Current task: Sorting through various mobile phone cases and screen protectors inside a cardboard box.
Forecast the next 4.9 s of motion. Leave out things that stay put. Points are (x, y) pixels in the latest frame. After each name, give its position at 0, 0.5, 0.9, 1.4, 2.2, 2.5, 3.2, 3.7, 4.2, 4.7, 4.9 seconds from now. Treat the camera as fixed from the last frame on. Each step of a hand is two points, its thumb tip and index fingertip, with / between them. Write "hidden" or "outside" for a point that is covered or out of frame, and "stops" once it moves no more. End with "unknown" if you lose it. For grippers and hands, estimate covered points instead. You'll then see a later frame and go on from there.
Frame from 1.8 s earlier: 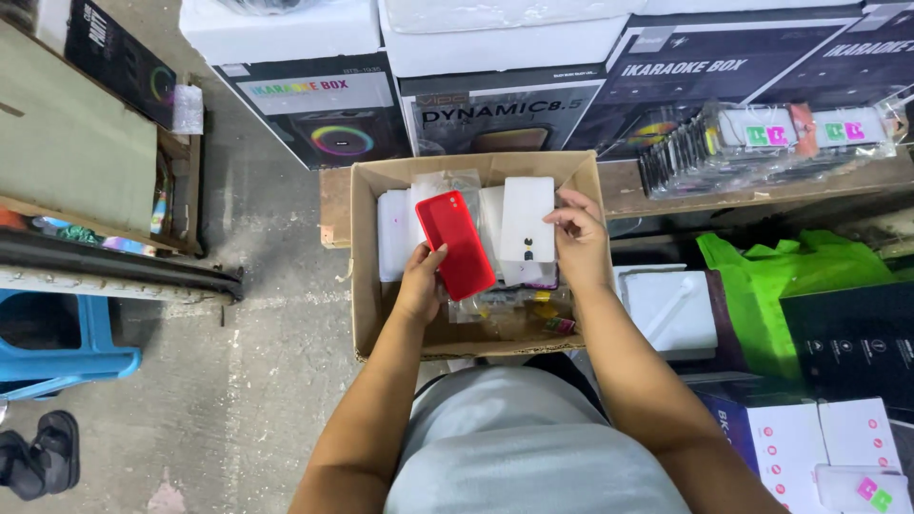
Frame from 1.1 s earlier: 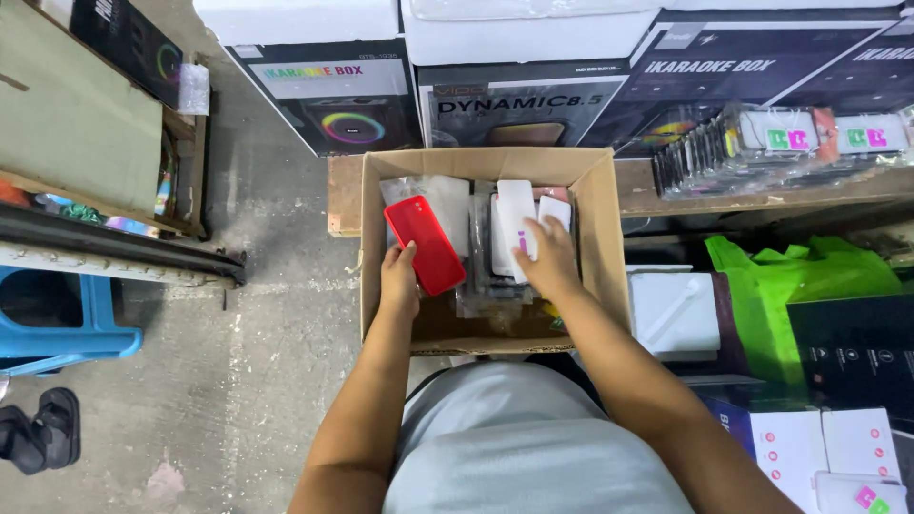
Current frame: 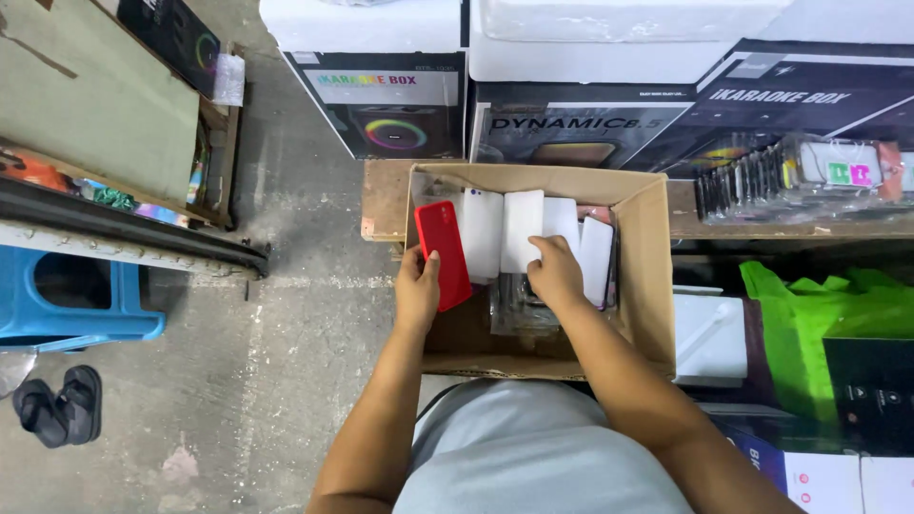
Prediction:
red phone case: (444, 256) (442, 258) (441, 256) (441, 255) (446, 262) (464, 253) (528, 249) (567, 251) (572, 263) (572, 263) (577, 273)
clear plastic sleeve: (433, 193) (432, 193) (429, 190) (434, 189) (437, 198) (458, 188) (533, 181) (525, 212) (510, 185) (505, 168) (482, 161)
plain white foam insert: hidden hidden hidden (484, 233) (511, 226) (532, 213) (530, 247) (569, 249) (573, 261) (574, 261) (579, 272)
plain white foam insert: (523, 230) (525, 228) (493, 224) (544, 222) (597, 228) stops
left hand: (435, 253)/(430, 246) (432, 255)/(429, 249) (430, 254)/(429, 247) (431, 252)/(429, 245) (437, 259)/(434, 252) (454, 249)/(453, 243) (512, 248)/(514, 238) (522, 253)/(517, 233) (516, 225)/(521, 215) (520, 222)/(520, 216) (512, 209)/(504, 204)
right hand: (536, 262)/(531, 238) (473, 281)/(468, 227) (513, 260)/(502, 224) (560, 248)/(587, 212) (530, 249)/(535, 222) (556, 254)/(560, 235) (551, 255)/(566, 238) (582, 228)/(589, 223) (579, 238)/(577, 228) (583, 237)/(578, 227) (582, 249)/(578, 239)

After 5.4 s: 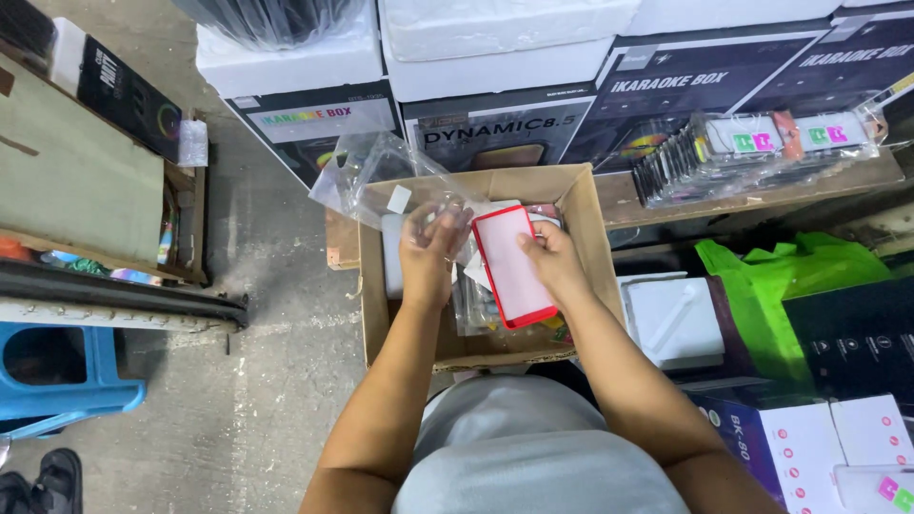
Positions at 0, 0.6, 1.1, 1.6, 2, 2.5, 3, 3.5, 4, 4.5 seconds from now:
red phone case: (514, 266) (506, 279) (508, 270) (500, 265) (485, 246) (486, 199) (480, 199) (489, 212) (481, 203) (491, 209)
clear plastic sleeve: (393, 193) (382, 202) (406, 181) (439, 174) (441, 176) (479, 187) (474, 189) (485, 205) (476, 193) (487, 199)
plain white foam insert: (514, 263) (506, 278) (506, 268) (500, 263) (485, 245) (486, 198) (480, 198) (489, 211) (482, 202) (491, 209)
left hand: (448, 216)/(437, 205) (450, 223)/(439, 214) (459, 233)/(421, 207) (477, 238)/(476, 216) (469, 232)/(464, 213) (495, 243)/(500, 224) (479, 234)/(492, 224) (483, 235)/(494, 228) (485, 245)/(481, 206) (483, 242)/(464, 202)
right hand: (519, 237)/(517, 231) (500, 252)/(494, 241) (502, 242)/(519, 199) (498, 241)/(528, 185) (507, 312)/(521, 209) (513, 298)/(527, 215) (523, 250)/(525, 237) (527, 245)/(530, 240) (525, 260)/(533, 251) (523, 260)/(523, 249)

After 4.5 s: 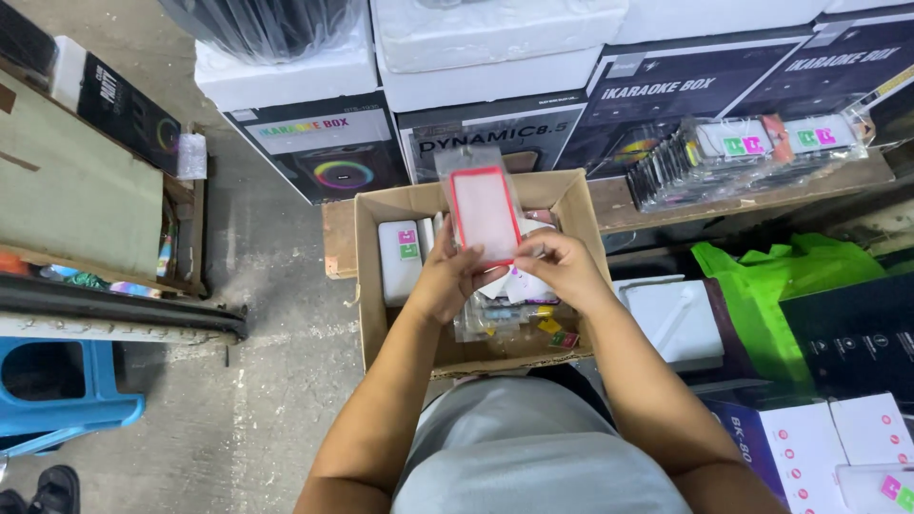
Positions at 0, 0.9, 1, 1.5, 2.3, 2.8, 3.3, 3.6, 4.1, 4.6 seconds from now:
red phone case: (484, 216) (506, 249) (508, 251) (503, 232) (540, 200) (731, 163) (835, 165) (822, 128) (789, 112) (781, 113)
clear plastic sleeve: (480, 206) (506, 247) (509, 249) (502, 229) (537, 190) (734, 152) (848, 161) (835, 123) (803, 108) (792, 111)
plain white foam insert: (484, 216) (495, 223) (496, 223) (502, 227) (539, 199) (729, 162) (834, 166) (821, 128) (787, 112) (780, 114)
left hand: (477, 249)/(458, 210) (482, 248)/(474, 253) (481, 245)/(473, 252) (488, 251)/(484, 261) (524, 248)/(511, 267) (667, 216)/(652, 208) (682, 187)/(694, 141) (707, 183)/(721, 151) (695, 140)/(684, 125) (700, 147)/(693, 137)
right hand: (517, 265)/(516, 254) (532, 241)/(534, 243) (535, 239)/(534, 242) (540, 235)/(544, 248) (552, 244)/(575, 224) (702, 214)/(698, 190) (777, 203)/(787, 197) (764, 178)/(765, 173) (721, 157)/(725, 174) (744, 152)/(730, 166)

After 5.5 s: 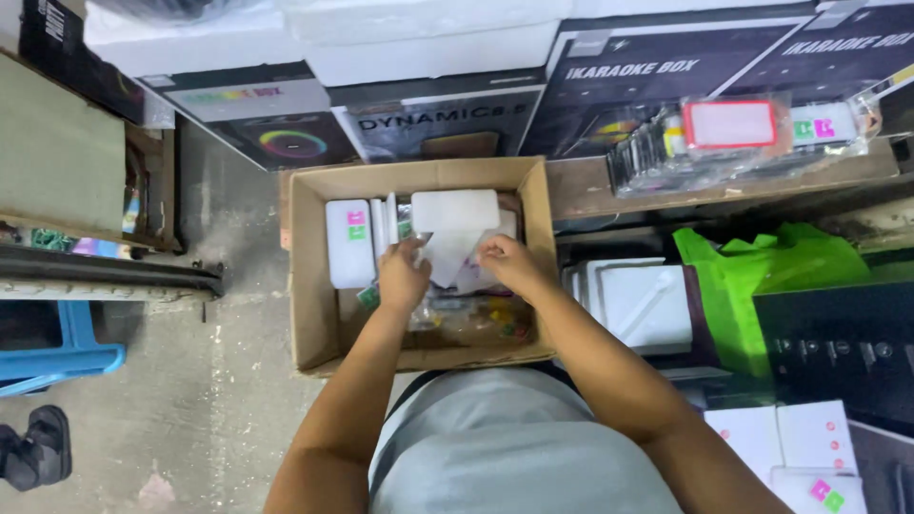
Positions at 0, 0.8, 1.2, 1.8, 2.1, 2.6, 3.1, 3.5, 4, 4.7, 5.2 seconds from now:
white foam insert with purple mark: hidden hidden hidden (370, 290) (351, 274) (353, 264) (333, 291) (348, 283) (358, 267) stops
black phone case with screen protector: hidden hidden (447, 247) (425, 259) (406, 250) (394, 254) (393, 248) (397, 249) (395, 248) (391, 245) (374, 242)
clear plastic sleeve: hidden hidden hidden (410, 212) (384, 202) (373, 204) (363, 204) (366, 201) (363, 201) (359, 198) (340, 198)
left hand: (425, 263)/(419, 243) (446, 274)/(428, 261) (472, 266)/(455, 263) (406, 267)/(409, 259) (385, 268)/(386, 247) (378, 272)/(380, 251) (376, 265)/(378, 247) (379, 266)/(380, 246) (377, 267)/(379, 246) (374, 263)/(374, 242) (358, 260)/(356, 244)
right hand: (476, 257)/(478, 251) (469, 306)/(456, 256) (488, 294)/(489, 247) (485, 278)/(481, 251) (466, 286)/(466, 238) (492, 254)/(490, 232) (463, 279)/(463, 257) (476, 292)/(470, 254) (466, 286)/(468, 234) (490, 279)/(514, 232) (502, 296)/(503, 245)

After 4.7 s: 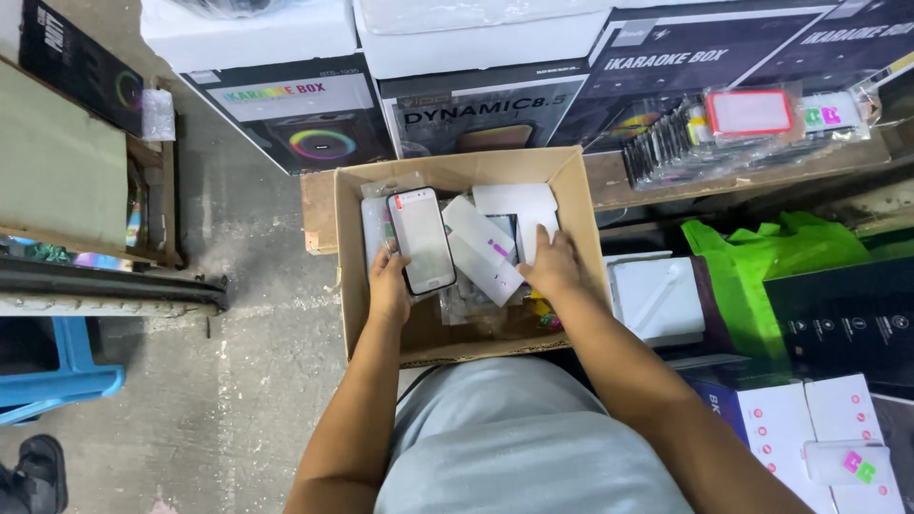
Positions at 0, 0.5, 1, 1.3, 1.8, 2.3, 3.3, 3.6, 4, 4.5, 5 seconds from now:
white foam insert with two holes: hidden hidden hidden (534, 251) (469, 262) (440, 266) stops
black phone case with screen protector: (421, 240) (403, 238) (378, 241) (402, 244) (408, 246) (396, 247) (424, 239) (436, 230) (447, 233) (440, 237) (455, 244)
clear plastic sleeve: (388, 194) (368, 195) (339, 200) (364, 204) (370, 206) (361, 206) (380, 214) (393, 215) (406, 209) (392, 212) (414, 215)
plain white foam insert: hidden hidden hidden (546, 224) (490, 242) (505, 226) (437, 214) (434, 225) (445, 226) (439, 235) (455, 242)
left hand: (406, 259)/(404, 238) (388, 257)/(384, 241) (367, 261)/(365, 242) (389, 263)/(386, 245) (392, 262)/(391, 246) (384, 265)/(380, 249) (420, 259)/(410, 240) (438, 263)/(427, 238) (443, 276)/(440, 245) (438, 273)/(425, 238) (452, 293)/(437, 247)
right hand: (520, 270)/(541, 222) (531, 285)/(530, 235) (544, 283)/(524, 238) (555, 266)/(549, 227) (504, 275)/(500, 245) (530, 234)/(523, 222) (462, 235)/(456, 214) (436, 261)/(441, 228) (434, 255)/(453, 213) (470, 263)/(470, 243) (466, 254)/(475, 257)

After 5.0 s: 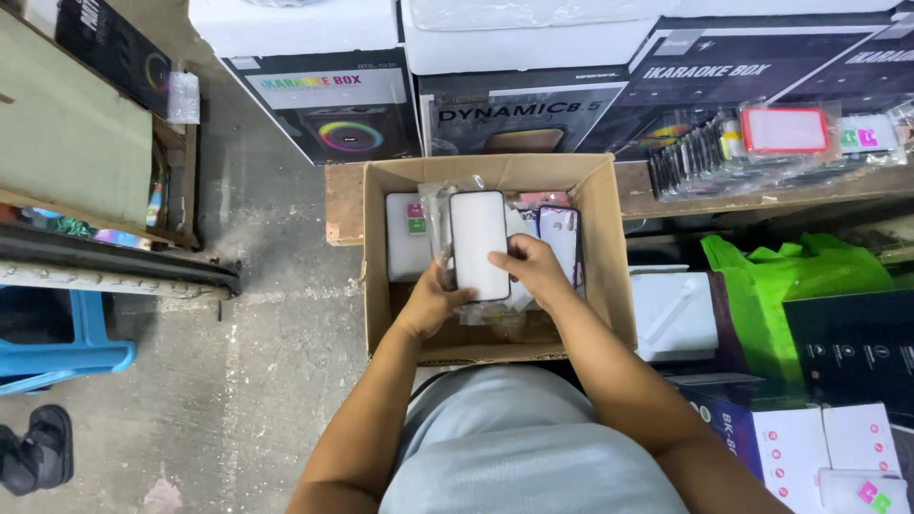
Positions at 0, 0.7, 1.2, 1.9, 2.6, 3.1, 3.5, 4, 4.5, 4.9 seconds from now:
white foam insert with two holes: (492, 272) (492, 272) (483, 276) (466, 280) (435, 292) (402, 264) (402, 264) (402, 264) (402, 264) hidden
white foam insert with purple mark: (518, 224) (494, 225) (478, 238) (465, 234) (443, 242) hidden hidden hidden hidden hidden
black phone case with screen protector: (480, 246) (430, 248) (433, 240) (430, 253) (423, 222) (468, 247) (481, 231) (441, 263) (434, 270) (427, 275)
clear plastic sleeve: (440, 214) (389, 227) (388, 218) (389, 232) (359, 209) (428, 201) (438, 189) (391, 237) (384, 242) (377, 248)
plain white foam insert: (480, 244) (430, 247) (433, 239) (430, 251) (423, 221) (468, 245) (484, 225) (515, 236) (507, 239) (508, 231)
left hand: (474, 294)/(460, 248) (436, 289)/(413, 254) (438, 283)/(420, 247) (427, 285)/(420, 263) (417, 264)/(408, 238) (445, 229)/(480, 235) (465, 209)/(495, 216) (418, 245)/(451, 248) (410, 252)/(441, 254) (426, 284)/(426, 263)
right hand: (491, 257)/(498, 260) (499, 266)/(522, 232) (495, 259)/(507, 234) (473, 265)/(489, 244) (467, 236)/(480, 198) (474, 299)/(475, 245) (505, 256)/(485, 217) (535, 264)/(522, 228) (509, 286)/(502, 246) (461, 245)/(467, 221)

